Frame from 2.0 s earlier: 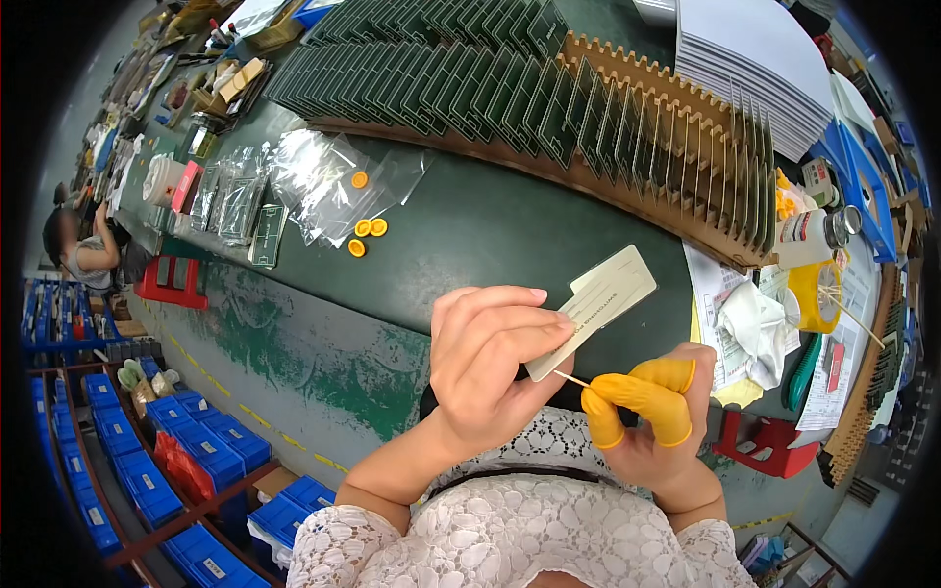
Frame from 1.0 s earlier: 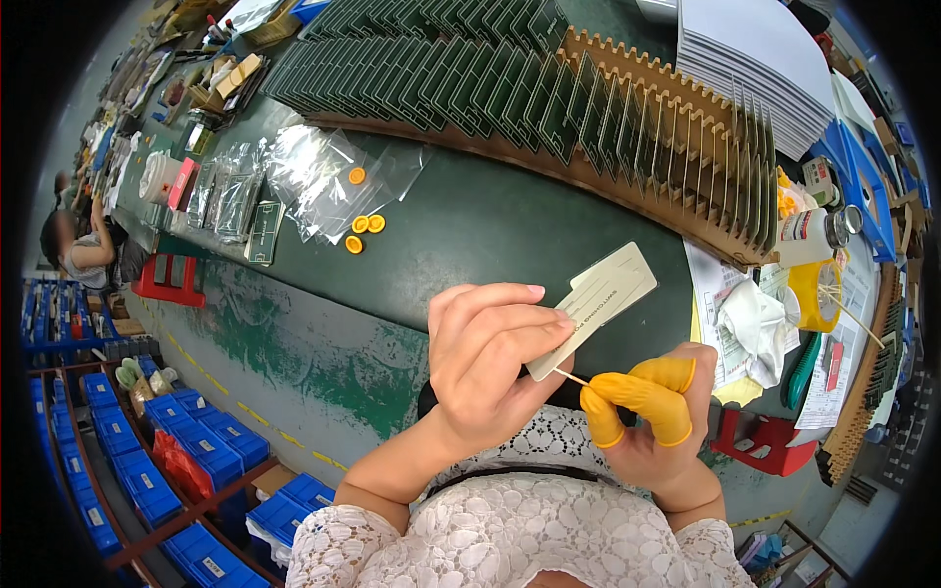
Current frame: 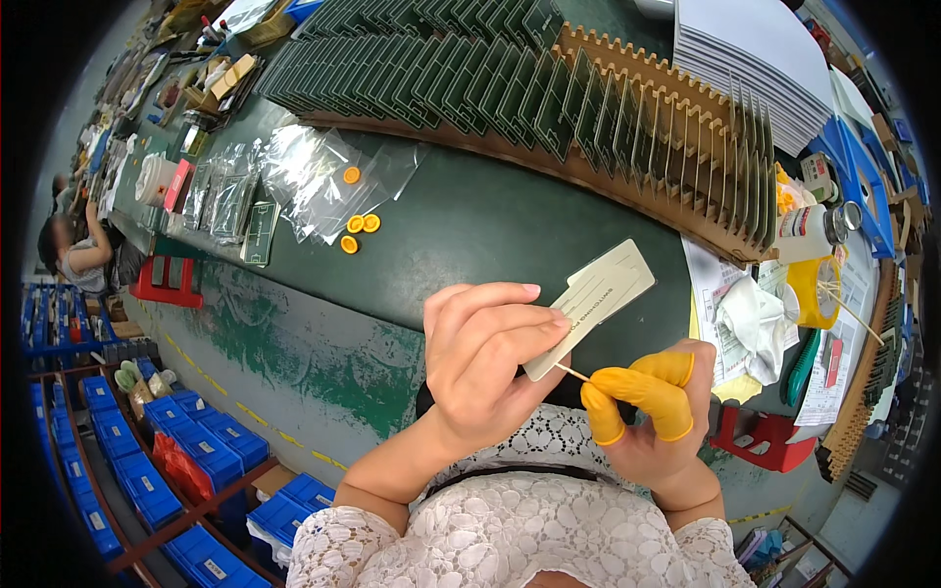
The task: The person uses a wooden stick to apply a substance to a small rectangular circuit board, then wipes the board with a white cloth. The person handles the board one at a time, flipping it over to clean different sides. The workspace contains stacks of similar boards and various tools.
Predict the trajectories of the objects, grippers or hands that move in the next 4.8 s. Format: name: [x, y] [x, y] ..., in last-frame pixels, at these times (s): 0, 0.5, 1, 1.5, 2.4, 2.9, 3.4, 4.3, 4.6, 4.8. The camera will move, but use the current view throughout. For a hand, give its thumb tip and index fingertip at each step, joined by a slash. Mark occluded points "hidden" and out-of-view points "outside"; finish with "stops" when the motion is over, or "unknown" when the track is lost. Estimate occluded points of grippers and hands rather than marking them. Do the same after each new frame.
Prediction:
pale rectangular circuit board: [582, 315] [581, 317] [579, 318] [580, 319] [537, 294] [569, 313] stops
thin wooden stick: [575, 373] [579, 374] [579, 371] [574, 372] [614, 297] [587, 371] [578, 364] stops
left hand: [557, 333]/[557, 331] [560, 339]/[558, 329] [559, 338]/[557, 329] [557, 339]/[557, 331] [519, 311]/[519, 307] [551, 336]/[552, 329] stops
right hand: [579, 395]/[599, 375] [579, 399]/[604, 371] [579, 391]/[601, 368] [582, 387]/[605, 368] [629, 322]/[643, 309] [593, 394]/[617, 367] [586, 388]/[607, 356] stops

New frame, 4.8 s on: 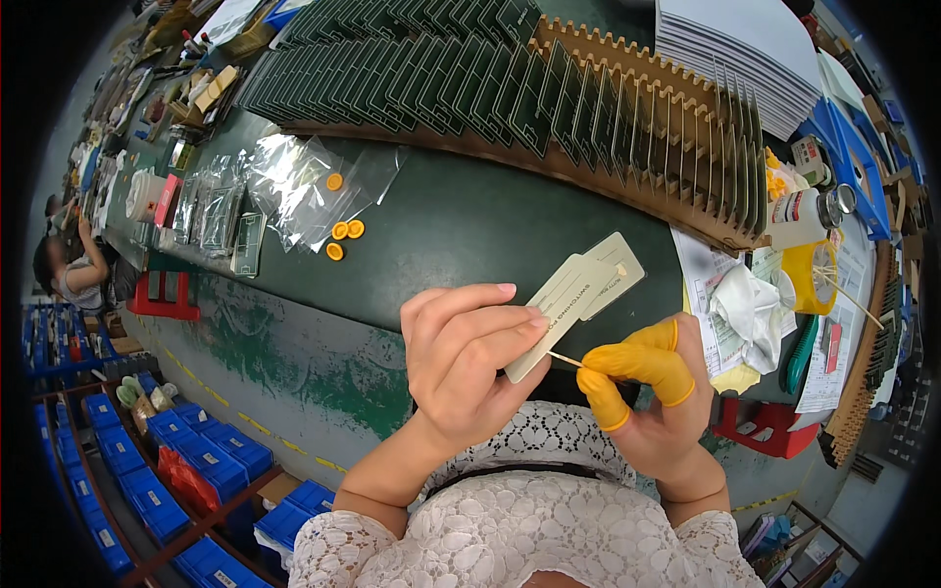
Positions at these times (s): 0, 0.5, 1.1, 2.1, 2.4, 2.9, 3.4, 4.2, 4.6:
thin wooden stick: [568, 360] [567, 360] [585, 346] [618, 312] [585, 353] [573, 345] [572, 346] [565, 353] [573, 345]
left hand: [538, 337]/[537, 328] [538, 337]/[538, 327] [536, 331]/[536, 326] [520, 325]/[518, 320] [526, 326]/[531, 330] [526, 324]/[531, 327] [531, 328]/[532, 325] [532, 331]/[532, 327] unknown
right hand: [575, 384]/[597, 356] [573, 381]/[595, 355] [592, 364]/[617, 343] [623, 333]/[642, 315] [591, 376]/[615, 347] [582, 369]/[606, 343] [578, 371]/[602, 343] [573, 377]/[596, 350] [580, 370]/[604, 343]

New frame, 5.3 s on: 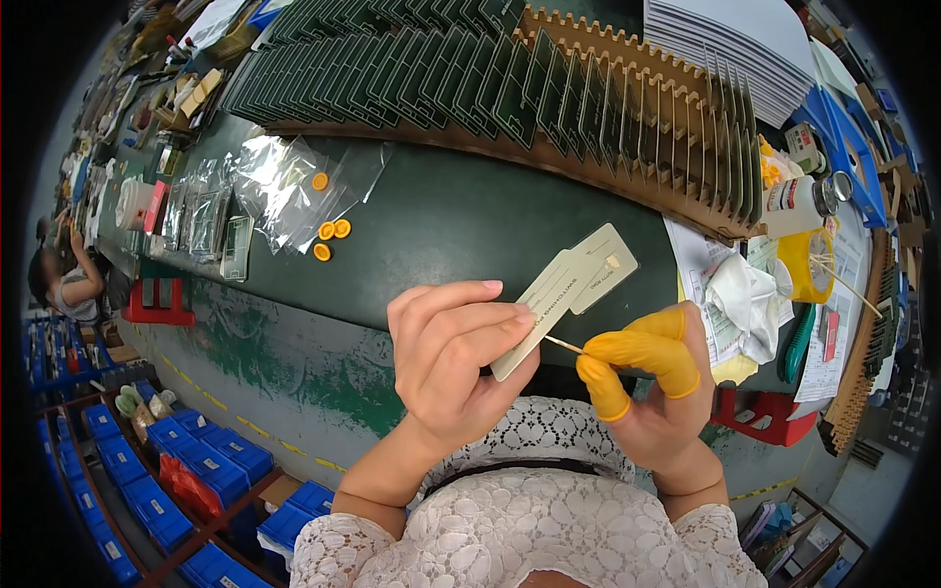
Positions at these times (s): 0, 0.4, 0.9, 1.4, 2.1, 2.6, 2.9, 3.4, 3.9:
pale rectangular circuit board: [541, 309] [540, 309] [541, 310] hidden hidden [542, 309] [543, 308] [505, 285] [515, 294]
thin wooden stick: [565, 344] [568, 343] [571, 335] [577, 333] [569, 338] [575, 331] [575, 329] [605, 288] [598, 288]
right hand: [571, 370]/[599, 341] [573, 365]/[599, 340] [576, 359]/[602, 333] [583, 352]/[609, 328] [577, 356]/[599, 333] [581, 353]/[605, 330] [582, 350]/[606, 327] [619, 309]/[632, 290] [613, 307]/[625, 291]

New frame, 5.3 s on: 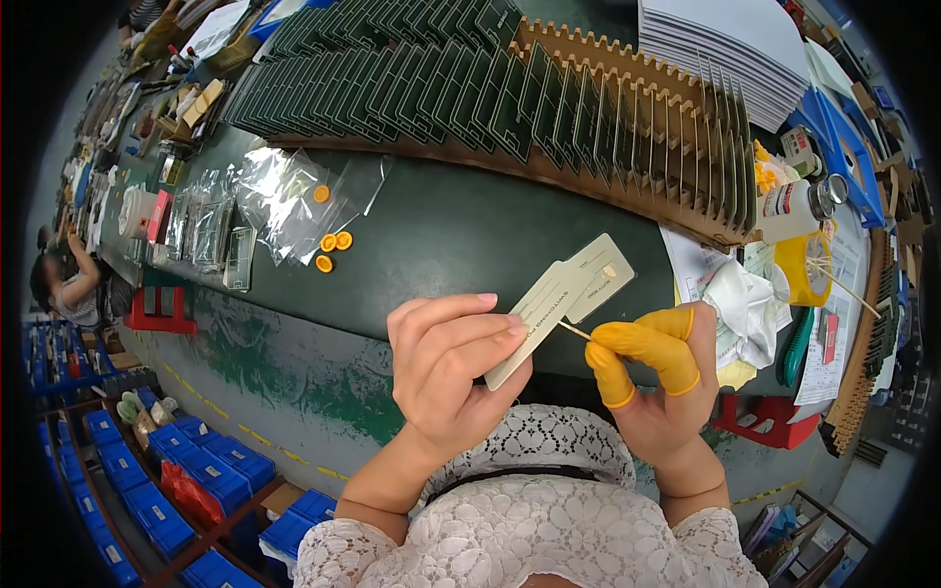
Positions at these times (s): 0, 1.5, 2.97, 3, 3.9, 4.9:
thin wooden stick: [578, 331] [583, 330] [589, 326] [589, 326] [581, 328] [593, 315]
right hand: [584, 354]/[608, 329] [589, 351]/[614, 327] [591, 344]/[618, 324] [591, 345]/[617, 324] [590, 346]/[613, 325] [598, 339]/[620, 314]

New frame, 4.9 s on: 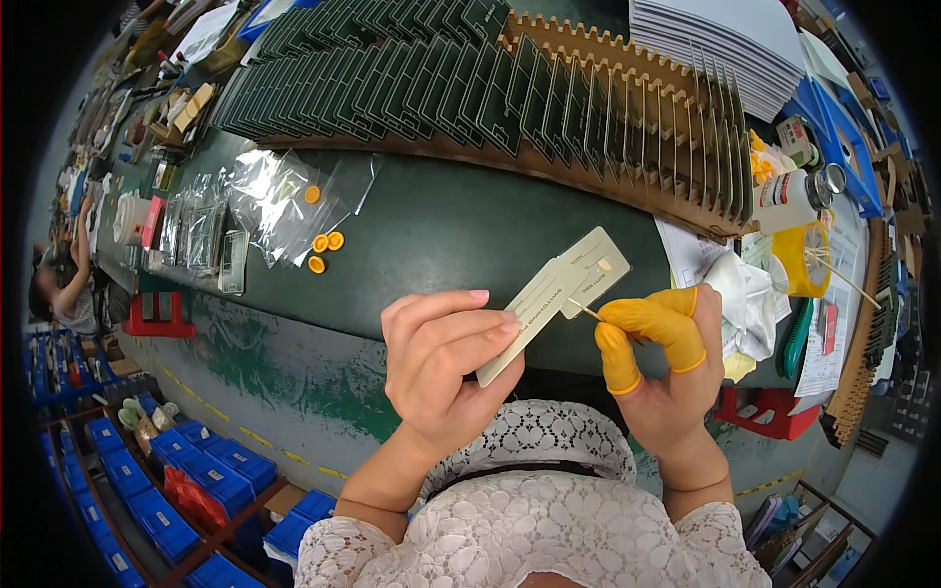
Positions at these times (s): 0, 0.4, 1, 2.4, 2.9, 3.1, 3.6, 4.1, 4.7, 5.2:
thin wooden stick: [587, 310] [586, 309] [611, 285] [586, 313] [580, 318] [585, 315] [581, 319] [577, 324] [582, 320] [585, 317]
right hand: [593, 334]/[614, 309] [593, 331]/[615, 309] [616, 314]/[635, 293] [596, 341]/[618, 313] stops

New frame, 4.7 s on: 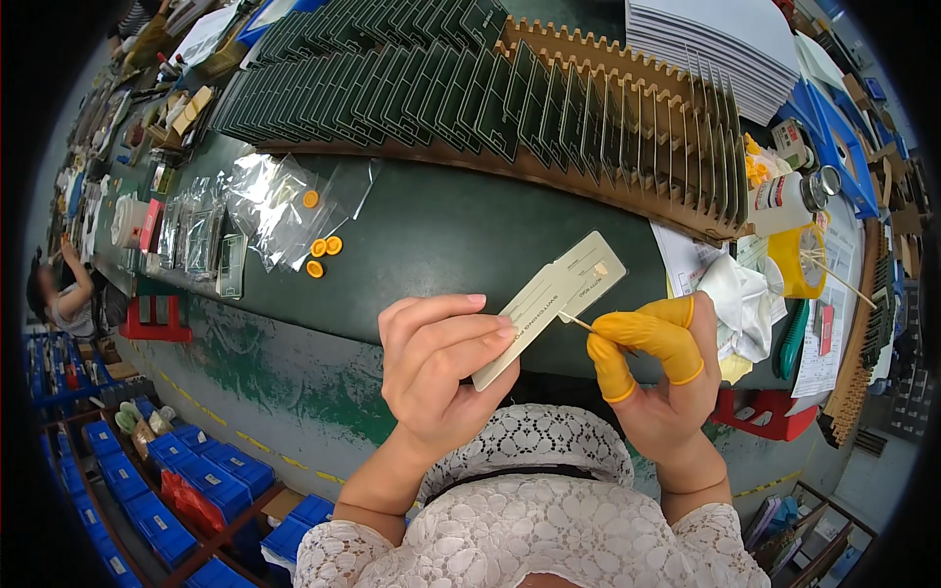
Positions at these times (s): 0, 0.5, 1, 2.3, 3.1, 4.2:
pale rectangular circuit board: [526, 320] [526, 321] hidden [498, 311] [506, 316] [519, 324]
thin wooden stick: [579, 323] [582, 321] [571, 327] [589, 294] [590, 300] [579, 318]
right hand: [588, 346]/[612, 322] [590, 345]/[612, 321] [583, 352]/[605, 327] [605, 315]/[616, 297] [602, 326]/[617, 306] [589, 346]/[613, 319]

